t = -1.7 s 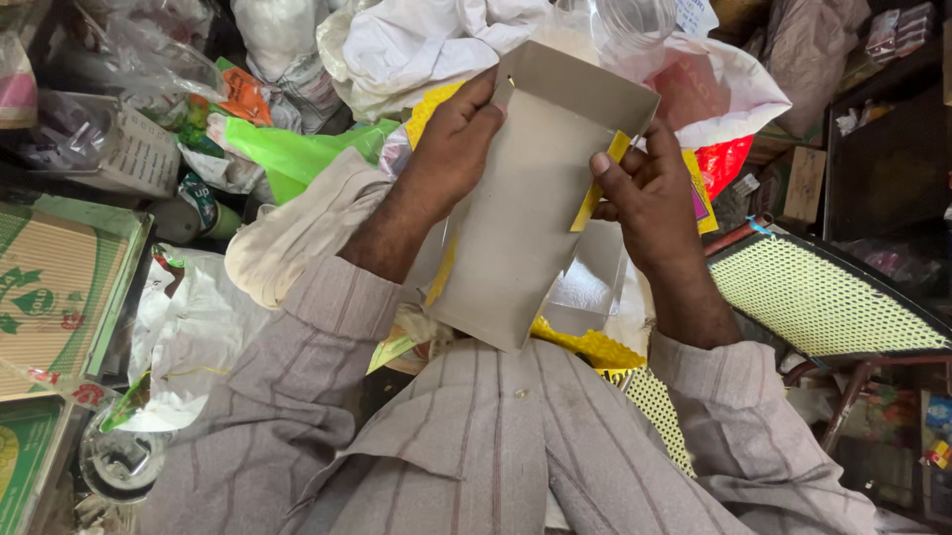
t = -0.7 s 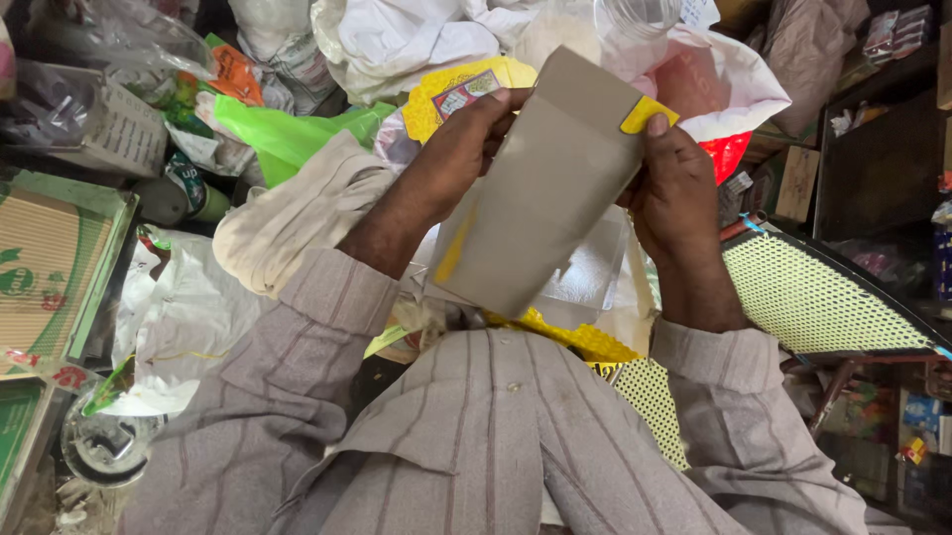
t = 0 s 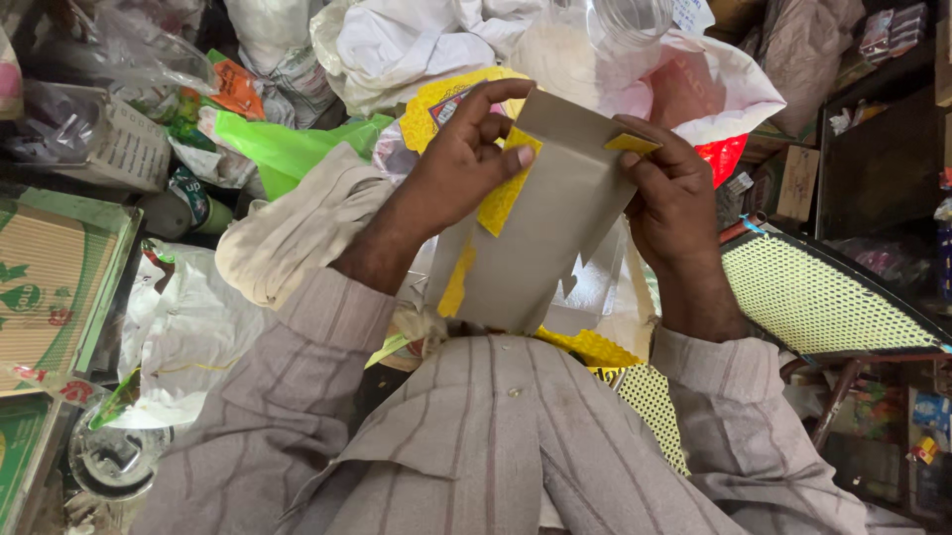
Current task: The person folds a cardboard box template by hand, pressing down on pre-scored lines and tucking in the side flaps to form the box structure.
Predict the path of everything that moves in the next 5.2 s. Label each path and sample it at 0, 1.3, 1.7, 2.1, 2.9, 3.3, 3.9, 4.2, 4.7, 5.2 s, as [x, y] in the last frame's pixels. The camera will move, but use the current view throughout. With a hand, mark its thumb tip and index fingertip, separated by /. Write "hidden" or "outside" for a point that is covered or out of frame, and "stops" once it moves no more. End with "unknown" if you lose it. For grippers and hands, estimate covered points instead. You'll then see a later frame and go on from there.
yellow and grey cardboard box template: [538, 208] [540, 230] [544, 247] [532, 229] [527, 251] [528, 254] [522, 258] [524, 258] [526, 251] [522, 247]
left hand: [525, 149]/[534, 98] [481, 145]/[506, 125] [520, 187]/[525, 168] [512, 189]/[515, 157] [491, 205]/[512, 181] [510, 200]/[509, 190] [516, 198]/[519, 175] [522, 210]/[514, 194] [516, 205]/[498, 201] [508, 200]/[476, 187]
right hand: [626, 162]/[621, 125] [627, 178]/[627, 154] [622, 175]/[608, 161] [603, 155]/[597, 145] [563, 211]/[556, 170] [552, 205]/[558, 171] [549, 194]/[557, 180] [537, 216]/[543, 190] [548, 205]/[556, 193] [565, 196]/[576, 180]

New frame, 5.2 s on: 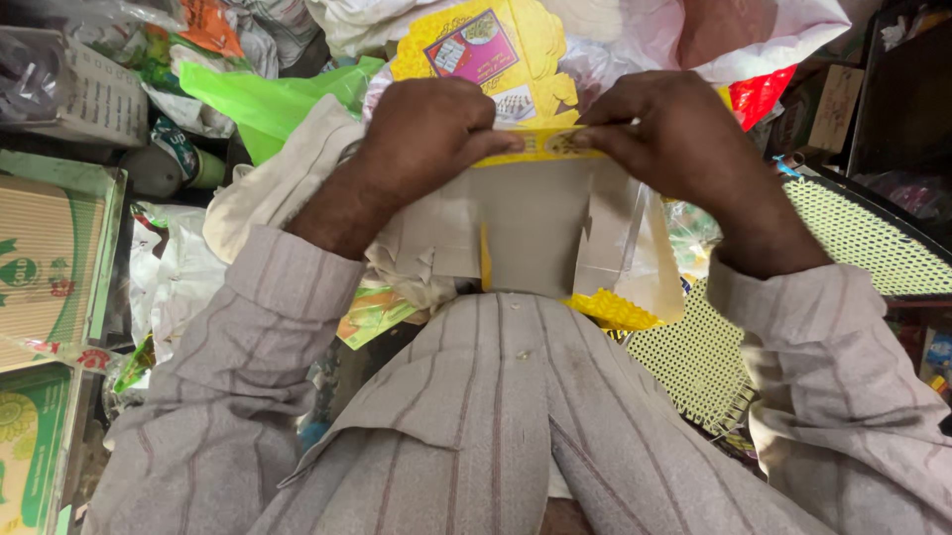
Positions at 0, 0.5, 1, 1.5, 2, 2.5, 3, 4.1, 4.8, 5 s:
yellow and grey cardboard box template: [533, 205] [535, 195] [541, 164] [540, 175] [524, 186] [522, 201] [532, 214] [535, 227] [539, 227] [538, 219]
left hand: [515, 151]/[477, 137] [502, 125]/[454, 127] [480, 139]/[483, 142] [494, 166]/[493, 139] [496, 172]/[502, 156] [509, 197]/[523, 196] [519, 213]/[511, 149] [515, 208]/[500, 203] [511, 200]/[502, 194] [509, 191]/[492, 189]
right hand: [581, 144]/[593, 125] [604, 119]/[625, 113] [669, 65]/[643, 72] [587, 169]/[585, 135] [540, 217]/[550, 127] [536, 238]/[547, 183] [542, 230]/[548, 208] [558, 212]/[571, 200] [568, 203]/[581, 194] [581, 194]/[593, 185]

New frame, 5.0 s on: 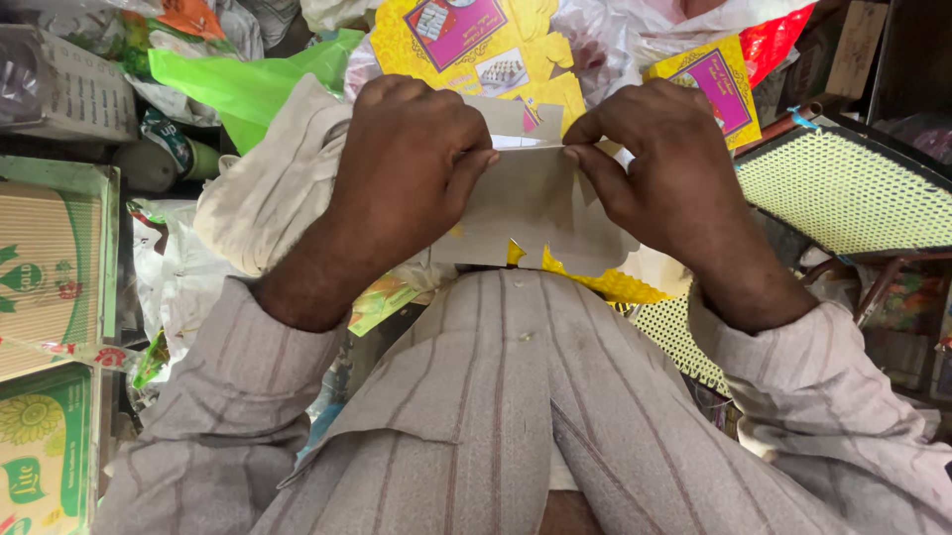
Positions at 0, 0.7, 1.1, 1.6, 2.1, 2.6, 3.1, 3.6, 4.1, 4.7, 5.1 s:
yellow and grey cardboard box template: [524, 186] [524, 156] [524, 160] [543, 170] [537, 184] [519, 191] [521, 197] [533, 205] [521, 185] [516, 212] [531, 236]
left hand: [491, 157]/[472, 156] [483, 132]/[431, 64] [496, 154]/[480, 119] [483, 144]/[493, 107] [490, 183]/[496, 133] [454, 213]/[481, 164] [426, 199]/[465, 187] [471, 230]/[492, 200] [450, 190]/[484, 188] [483, 220]/[476, 164] [503, 237]/[470, 170]
right hand: [570, 156]/[582, 145] [601, 134]/[611, 125] [615, 110]/[617, 103] [606, 140]/[594, 127] [588, 184]/[584, 148] [572, 208]/[564, 174] [595, 224]/[582, 206] [619, 235]/[606, 224] [592, 248]/[595, 188] [573, 221]/[621, 118] [549, 275]/[549, 171]

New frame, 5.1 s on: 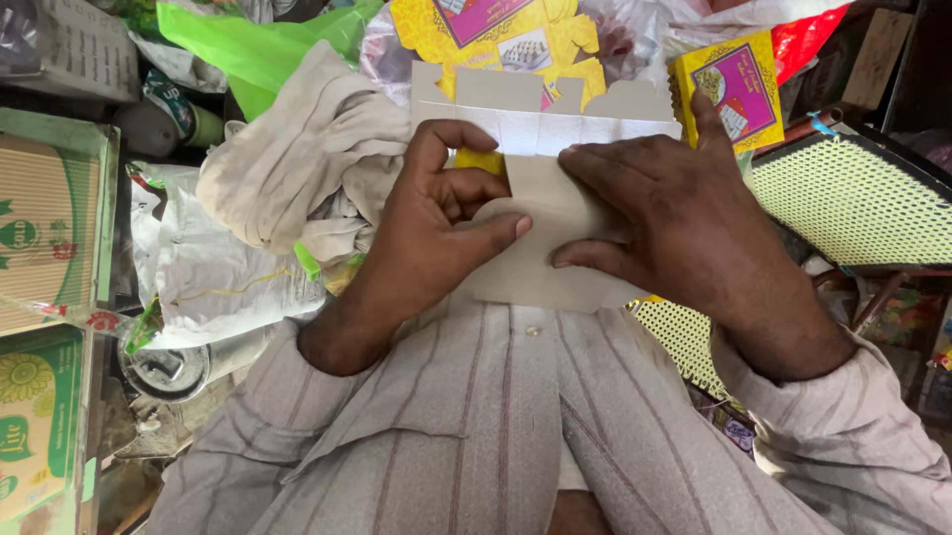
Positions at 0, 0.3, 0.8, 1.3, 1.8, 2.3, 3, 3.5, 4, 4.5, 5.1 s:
yellow and grey cardboard box template: [550, 226] [541, 237] [546, 207] [550, 211] [549, 213] [536, 175] [535, 173] [527, 187] [530, 176] [521, 83] [599, 50]
left hand: [522, 224]/[493, 154] [521, 231]/[480, 101] [510, 228]/[513, 208] [522, 214]/[514, 208] [537, 202]/[527, 196] [515, 142]/[498, 140] [492, 147]/[459, 137] [506, 145]/[485, 140] [507, 140]/[493, 136] [439, 65]/[418, 85] [467, 92]/[395, 24]
right hand: [564, 267]/[573, 160] [569, 264]/[563, 203] [581, 240]/[588, 189] [589, 229]/[588, 201] [567, 203]/[578, 190] [584, 143]/[592, 129] [595, 142]/[605, 123] [563, 152]/[567, 134] [575, 138]/[583, 131] [649, 75]/[674, 69] [661, 69]/[649, 52]

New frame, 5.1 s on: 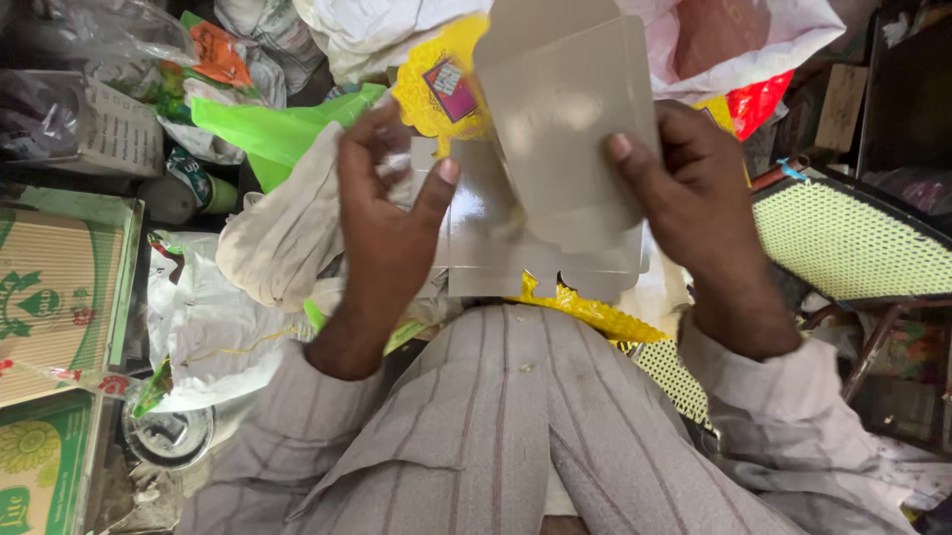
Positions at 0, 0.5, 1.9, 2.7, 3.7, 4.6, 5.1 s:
yellow and grey cardboard box template: [565, 126] [567, 194] [547, 314] [551, 327] [557, 316] [559, 199] [546, 169]
left hand: [455, 165]/[394, 114] [543, 99]/[559, 111] [546, 251]/[536, 273] [554, 284]/[542, 287] [548, 278]/[500, 284] [512, 168]/[504, 162] [493, 162]/[494, 136]
right hand: [618, 140]/[609, 126] [622, 171]/[619, 135] [586, 269]/[584, 262] [596, 286]/[590, 283] [610, 280]/[611, 283] [642, 165]/[652, 174] [698, 71]/[654, 75]

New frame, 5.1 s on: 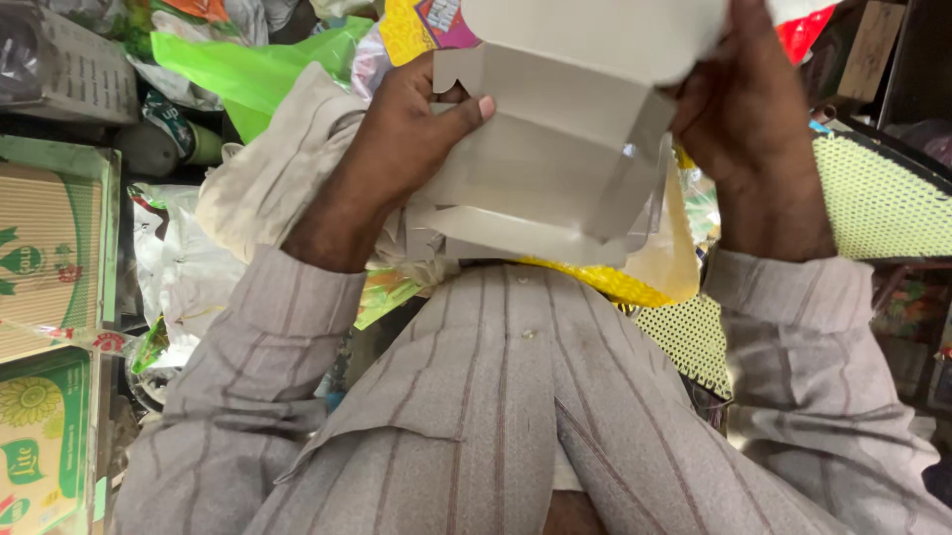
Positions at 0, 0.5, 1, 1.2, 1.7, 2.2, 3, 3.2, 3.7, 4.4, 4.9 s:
yellow and grey cardboard box template: [553, 119] [542, 131] [538, 159] [545, 163] [541, 167] [539, 170] [566, 166] [570, 165] [558, 177] [558, 166] [556, 164]
left hand: [493, 111]/[495, 80] [495, 136]/[478, 108] [495, 229]/[454, 188] [496, 236]/[460, 196] [490, 236]/[485, 174] [494, 218]/[484, 155] [503, 187]/[499, 183] [519, 182]/[506, 175] [530, 190]/[515, 155] [510, 180]/[521, 199] [515, 208]/[525, 216]
right hand: outside/[684, 4] [583, 140]/[592, 120] [597, 163]/[625, 129] [609, 197]/[636, 182] [593, 205]/[622, 199] [574, 211]/[606, 206] [667, 157]/[612, 146] [642, 150]/[587, 144] [600, 167]/[582, 195] [589, 200]/[570, 203] [593, 220]/[581, 225]

